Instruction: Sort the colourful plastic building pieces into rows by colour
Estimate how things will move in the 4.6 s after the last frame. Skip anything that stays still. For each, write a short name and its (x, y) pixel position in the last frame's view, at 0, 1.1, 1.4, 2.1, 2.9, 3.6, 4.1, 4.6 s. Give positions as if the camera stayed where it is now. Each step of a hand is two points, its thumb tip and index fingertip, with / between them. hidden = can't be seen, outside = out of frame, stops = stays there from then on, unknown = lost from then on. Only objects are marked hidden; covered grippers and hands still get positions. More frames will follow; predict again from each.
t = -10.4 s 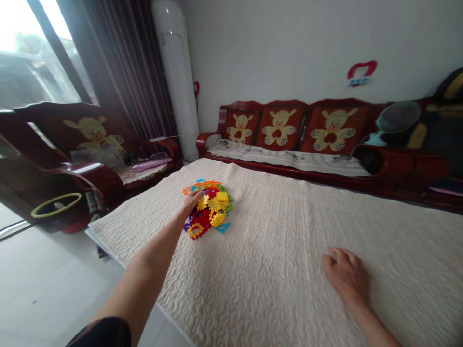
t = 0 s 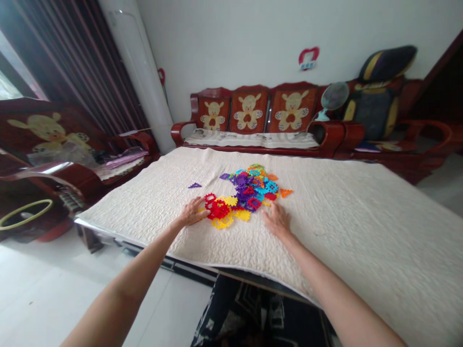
pile of colourful plastic building pieces: (243, 193) (254, 190) (249, 190) (249, 189) (254, 186) stops
yellow frame piece: (223, 221) (223, 221) (223, 221) (223, 221) (223, 221) (223, 221) (231, 222) (238, 215)
left hand: (209, 212)/(206, 199) (245, 185)/(240, 172) (199, 183)/(195, 182) unknown
right hand: (266, 210)/(269, 202) (281, 194)/(282, 187) (266, 184)/(268, 179) (259, 184)/(260, 178) (241, 184)/(244, 178) (274, 179)/(273, 175) (277, 182)/(277, 182) (262, 215)/(269, 194)

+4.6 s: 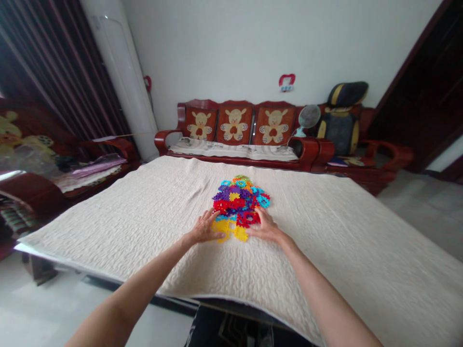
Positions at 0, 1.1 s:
left hand: (223, 236)/(220, 212) (224, 193)/(225, 188)
right hand: (246, 231)/(253, 208) (240, 193)/(243, 180)

